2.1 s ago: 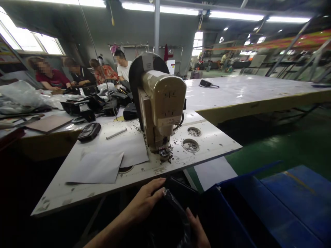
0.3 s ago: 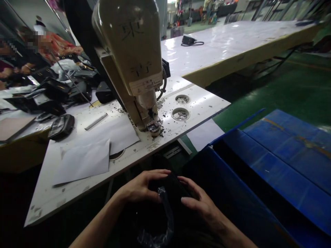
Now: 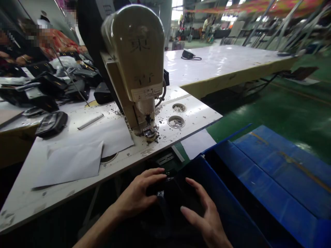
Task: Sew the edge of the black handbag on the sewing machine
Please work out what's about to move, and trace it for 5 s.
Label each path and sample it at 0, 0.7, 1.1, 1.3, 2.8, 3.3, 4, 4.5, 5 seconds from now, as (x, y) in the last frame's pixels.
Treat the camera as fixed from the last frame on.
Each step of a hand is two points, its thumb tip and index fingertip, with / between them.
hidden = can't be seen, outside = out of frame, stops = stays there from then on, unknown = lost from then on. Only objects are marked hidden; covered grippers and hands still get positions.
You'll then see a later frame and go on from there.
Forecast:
black handbag: (168, 210) (177, 201) (171, 211) (167, 214) (159, 222) (154, 228) (152, 227) stops
left hand: (160, 197)/(168, 177) (165, 200)/(161, 175) (161, 195)/(160, 180) (160, 197)/(161, 183) (161, 225)/(157, 177) (157, 186)/(164, 188) (158, 186)/(163, 189) (157, 185)/(162, 190) (157, 186)/(160, 193)
right hand: (185, 206)/(188, 180) (185, 203)/(196, 180) (187, 195)/(185, 176) (185, 193)/(179, 181) (174, 195)/(166, 191) (175, 198)/(167, 197) (172, 195)/(165, 196) (171, 196)/(164, 195) (170, 196)/(163, 193)

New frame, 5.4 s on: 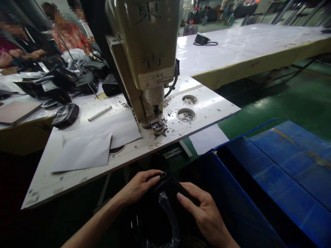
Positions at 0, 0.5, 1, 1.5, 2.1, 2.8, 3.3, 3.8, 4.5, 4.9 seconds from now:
black handbag: (160, 216) (165, 211) (166, 213) (163, 211) (157, 184) (169, 169) (173, 179) (172, 198) (166, 215) (168, 211)
left hand: (161, 178)/(167, 176) (164, 185)/(167, 172) (165, 200)/(170, 173) (161, 182)/(168, 169) (155, 159)/(163, 151) (164, 149)/(170, 154) (179, 197)/(169, 159) (170, 188)/(170, 176) (164, 194)/(164, 185) (166, 199)/(165, 190)
right hand: (179, 193)/(172, 185) (182, 187)/(175, 180) (184, 186)/(175, 183) (184, 181)/(175, 180) (177, 156)/(168, 154) (181, 152)/(173, 151) (182, 170)/(174, 163) (185, 193)/(176, 179) (178, 197)/(169, 188) (174, 186)/(167, 176)

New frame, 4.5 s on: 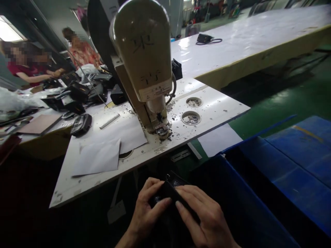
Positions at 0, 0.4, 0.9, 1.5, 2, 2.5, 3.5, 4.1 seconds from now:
black handbag: (171, 219) (174, 216) (165, 214) (173, 205) (163, 207) (154, 190) (150, 153) (153, 150)
left hand: (169, 199)/(170, 190) (172, 204)/(172, 195) (163, 194)/(163, 188) (167, 187)/(168, 179) (160, 184)/(162, 177) (160, 166)/(161, 161) (161, 133)/(160, 131) (162, 134)/(160, 133)
right hand: (182, 203)/(173, 193) (179, 191)/(173, 181) (182, 215)/(164, 187) (199, 227)/(173, 181) (182, 224)/(168, 183) unknown

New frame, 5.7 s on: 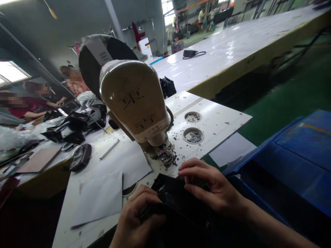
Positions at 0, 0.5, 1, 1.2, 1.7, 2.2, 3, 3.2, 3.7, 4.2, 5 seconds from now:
black handbag: (178, 214) outside outside outside (196, 239) (186, 235) (172, 226) (167, 223) (156, 200) (157, 187) (156, 185)
left hand: (164, 214)/(162, 211) outside/(166, 239) (184, 227)/(184, 218) (186, 225)/(185, 214) (189, 233)/(180, 190) (180, 209)/(181, 191) (174, 188)/(177, 193) (169, 180)/(171, 181) (165, 164)/(164, 162) (165, 160)/(164, 159) (164, 158)/(162, 153)
right hand: (187, 188)/(177, 178) (186, 238)/(162, 212) (193, 239)/(185, 223) (189, 235)/(191, 228) (187, 206)/(180, 201) (186, 189)/(176, 189) (184, 192)/(179, 188) (180, 185)/(177, 184) (172, 171)/(167, 171) (175, 169)/(169, 173) (168, 160)/(170, 169)

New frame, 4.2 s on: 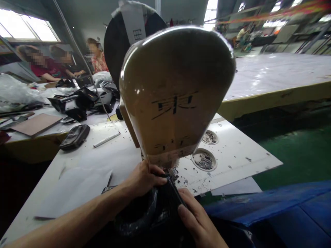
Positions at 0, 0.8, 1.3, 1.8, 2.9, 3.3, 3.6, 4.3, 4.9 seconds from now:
black handbag: (147, 217) (147, 213) (149, 207) (151, 206) outside outside outside outside outside
left hand: (166, 181)/(165, 178) (165, 178)/(164, 169) (163, 175)/(161, 171) (164, 175)/(161, 171) unknown
right hand: (179, 204)/(167, 201) (173, 187)/(171, 198) (173, 181)/(171, 192) (176, 187)/(171, 189) outside/(191, 236) outside outside outside (188, 227)/(171, 205)

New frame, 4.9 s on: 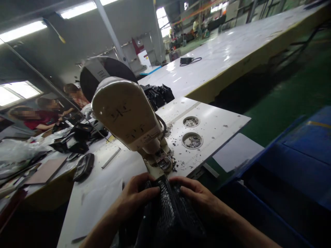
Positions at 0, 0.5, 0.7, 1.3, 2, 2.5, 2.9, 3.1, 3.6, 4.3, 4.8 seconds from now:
black handbag: (165, 217) (156, 196) (153, 196) (150, 196) (150, 195) (151, 195) (152, 195) (151, 194) (151, 192) (151, 194) (149, 197)
left hand: (160, 188)/(157, 186) (161, 171)/(157, 172) (160, 169)/(157, 171) (159, 168)/(156, 170) (159, 166)/(157, 168) (159, 166)/(159, 163) (160, 166)/(159, 161) (160, 166)/(160, 162) (162, 166)/(161, 163) (161, 166)/(158, 168) (161, 166)/(157, 168)
right hand: (180, 187)/(169, 181) (181, 169)/(166, 174) (179, 172)/(166, 177) (167, 167)/(173, 174) (164, 163)/(168, 169) (163, 163)/(168, 171) (165, 163)/(169, 169) (164, 164)/(168, 168) (164, 161)/(169, 168) (164, 160)/(169, 167) (161, 170)/(163, 167)

